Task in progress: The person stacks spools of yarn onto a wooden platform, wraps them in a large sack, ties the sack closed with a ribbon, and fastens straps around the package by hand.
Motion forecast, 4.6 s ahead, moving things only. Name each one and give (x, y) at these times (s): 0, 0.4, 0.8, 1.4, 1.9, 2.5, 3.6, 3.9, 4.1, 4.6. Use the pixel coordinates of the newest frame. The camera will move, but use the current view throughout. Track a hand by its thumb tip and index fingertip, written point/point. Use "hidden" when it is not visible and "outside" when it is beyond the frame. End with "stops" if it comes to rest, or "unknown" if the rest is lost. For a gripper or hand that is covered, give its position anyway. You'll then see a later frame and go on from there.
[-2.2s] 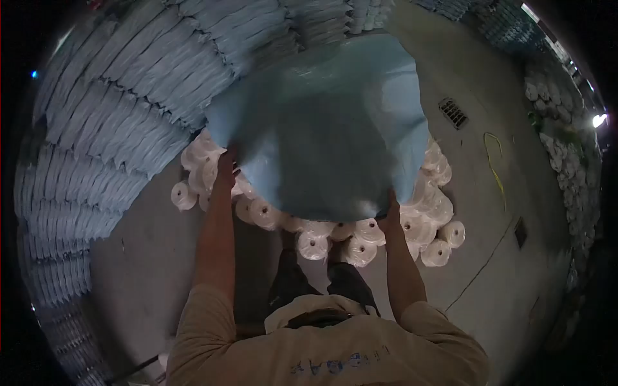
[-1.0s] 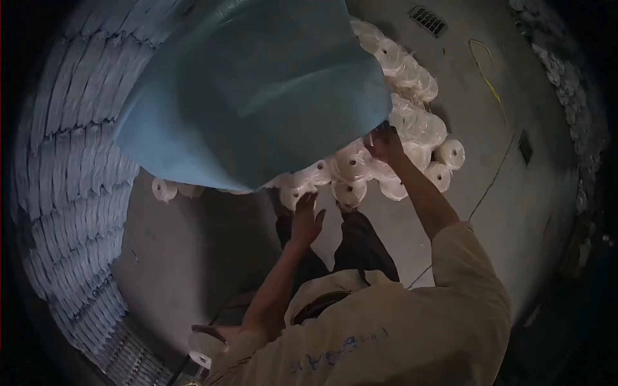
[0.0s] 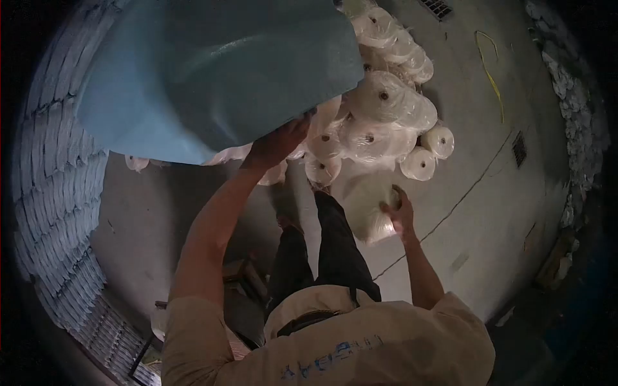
white yarn spool: (372, 207) (380, 237) (385, 220) (266, 268) (208, 353) (192, 352) stops
white yarn spool: (317, 114) (327, 106) (300, 249) (230, 370) (213, 374) stops
white yarn spool: (369, 141) (369, 141) (369, 141) (369, 141) (369, 141) (369, 141) (361, 151) (328, 240) (289, 310) (250, 372)
white yarn spool: (379, 97) (379, 97) (379, 97) (379, 97) (379, 97) (379, 97) (376, 98) (377, 113) (366, 170) (245, 361)
left hand: (297, 133)/(309, 116) (322, 124)/(334, 114) (310, 269)/(292, 229) (228, 372)/(219, 373) (213, 370)/(205, 374) (218, 359)/(214, 365) (361, 152)/(340, 139) (318, 254)/(301, 255) (289, 328)/(289, 328) (252, 379)/(258, 383)
right hand: (379, 204)/(392, 184) (386, 235)/(400, 228) (389, 212)/(403, 202) (252, 288)/(250, 257) (217, 368)/(208, 369) (284, 288)/(285, 280) (365, 117)/(375, 91) (364, 123)/(381, 96) (371, 167)/(362, 164) (244, 384)/(231, 377)

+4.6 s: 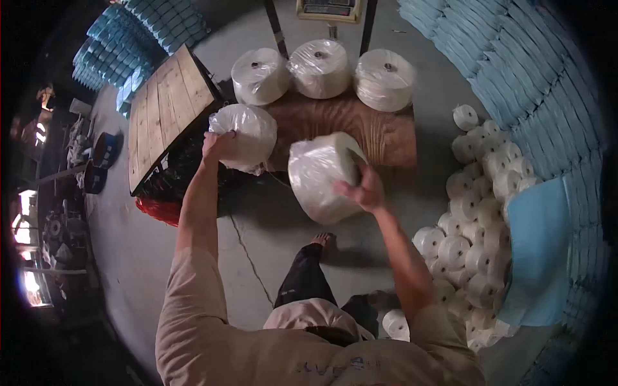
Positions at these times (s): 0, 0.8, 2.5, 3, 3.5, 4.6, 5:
white yarn spool: (328, 178) (304, 129) stops
white yarn spool: hidden hidden (375, 247) (373, 139) stops
white yarn spool: hidden hidden (414, 331) (442, 129) (391, 53) hidden hidden
left hand: (234, 136)/(213, 136) (345, 275)/(342, 274) (378, 264)/(371, 251) (381, 132)/(373, 103) (312, 244)/(312, 241) (427, 337)/(429, 330) (426, 337)/(438, 327)
right hand: (339, 184)/(345, 155) (399, 347)/(399, 349) (436, 338)/(431, 331) (475, 143)/(476, 122) (386, 58)/(397, 46) (397, 352)/(399, 351) (399, 326)/(407, 327)

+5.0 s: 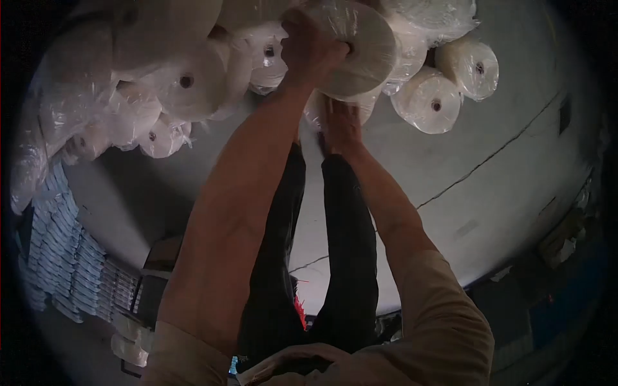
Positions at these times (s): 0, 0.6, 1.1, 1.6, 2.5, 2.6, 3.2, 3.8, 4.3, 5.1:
blue woven sack: hidden hidden hidden hidden hidden hidden hidden (228, 345) (254, 368) outside
white yarn spool: (348, 48) (228, 366) outside (189, 366) stops
white yarn spool: (340, 108) (442, 290) outside (163, 385) (161, 364) stops
left hand: (340, 49)/(290, 16) (221, 361)/(208, 340) outside/(200, 379) (192, 367)/(190, 365) (206, 354)/(209, 349) (190, 358)/(193, 354) (185, 363)/(184, 357) outside outside outside
right hand: (327, 125)/(329, 97) (450, 256)/(470, 233) outside outside unknown

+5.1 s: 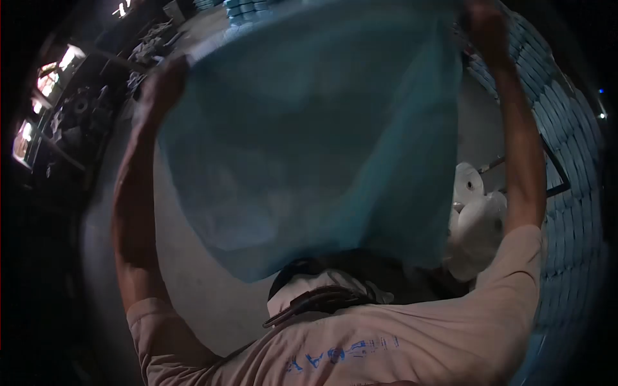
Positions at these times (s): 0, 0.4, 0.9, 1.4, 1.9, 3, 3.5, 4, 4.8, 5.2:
blue woven sack: (314, 145) (338, 85) (328, 143) (343, 142) (359, 140) (340, 177) (348, 151) (387, 145) (338, 134) (353, 134)
left hand: (180, 74)/(180, 68) (254, 156)/(257, 153) (326, 190)/(324, 168) (337, 188)/(334, 189) (323, 103)/(319, 110) (275, 197)/(281, 206) (283, 194)/(266, 171) (368, 124)/(358, 130) (400, 132)/(397, 150) (345, 181)/(341, 182)
right hand: (453, 20)/(452, 18) (416, 170)/(410, 169) (383, 217)/(387, 219) (356, 184)/(360, 181) (487, 219)/(508, 207) (403, 176)/(396, 175) (378, 200)/(379, 192) (431, 247)/(450, 227) (376, 125)/(364, 125) (389, 228)/(388, 227)

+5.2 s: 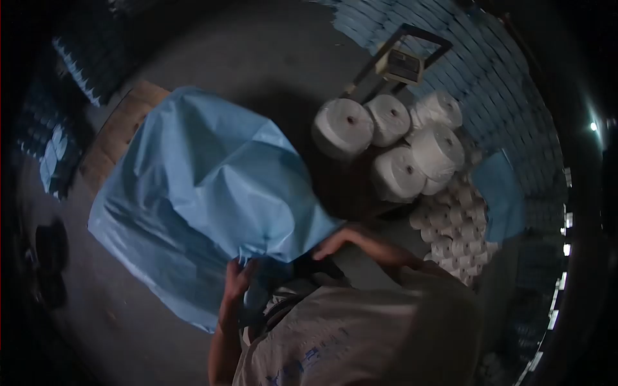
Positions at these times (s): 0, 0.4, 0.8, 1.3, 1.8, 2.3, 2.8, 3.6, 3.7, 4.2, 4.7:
blue woven sack: (208, 198) (223, 179) (210, 183) (163, 254) (227, 192) (204, 198) (192, 223) (222, 183) (234, 175) (201, 217) (207, 211)
white yarn spool: (387, 120) (387, 120) (387, 120) (387, 120) (387, 120) (387, 120) (387, 120) (388, 118) (388, 119) (351, 211) hidden
white yarn spool: (399, 174) (399, 174) (399, 174) (399, 174) (400, 172) (364, 206) hidden hidden hidden hidden hidden
white yarn spool: (437, 151) (434, 151) (415, 179) hidden hidden hidden hidden hidden hidden hidden hidden
left hand: (253, 260)/(250, 260) (188, 221)/(185, 217) (168, 175)/(177, 184) (222, 273)/(233, 275) (215, 251)/(215, 242) (227, 215)/(215, 189) (247, 270)/(241, 252) (200, 237)/(188, 231) (221, 220)/(206, 215) (260, 232)/(243, 209) (252, 253)/(245, 246)
right hand: (325, 251)/(321, 244) (432, 146)/(443, 129) (444, 171)/(430, 160) (228, 183)/(220, 184) (396, 180)/(409, 161) (387, 190)/(370, 186) (255, 249)/(249, 237) (383, 131)/(392, 106) (382, 127)/(390, 103) (387, 186)/(359, 187) (286, 271)/(273, 255)

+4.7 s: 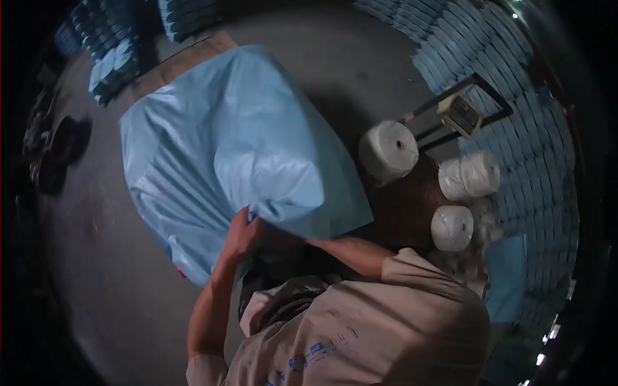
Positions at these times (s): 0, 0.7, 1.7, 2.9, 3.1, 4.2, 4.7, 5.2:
blue woven sack: (237, 159) (267, 150) (257, 154) (227, 179) (253, 173) (226, 185) (266, 162) (275, 146)
white yarn spool: (388, 151) (395, 164) hidden hidden hidden hidden hidden hidden
white yarn spool: (452, 228) (452, 228) (452, 228) (452, 228) (452, 228) (270, 225) hidden hidden
left hand: (260, 217)/(256, 209) (253, 167)/(245, 161) (253, 215)/(252, 212) (287, 219)/(269, 202) (284, 229)/(272, 215) (261, 206)/(250, 201) (252, 222)/(250, 219) (247, 215)/(249, 207)
right hand: (282, 253)/(276, 234) (410, 161)/(408, 146) (459, 174)/(467, 168) (316, 196)/(315, 175) (373, 223)/(369, 214) (269, 218)/(266, 200) (423, 191)/(423, 186) (460, 175)/(474, 168)

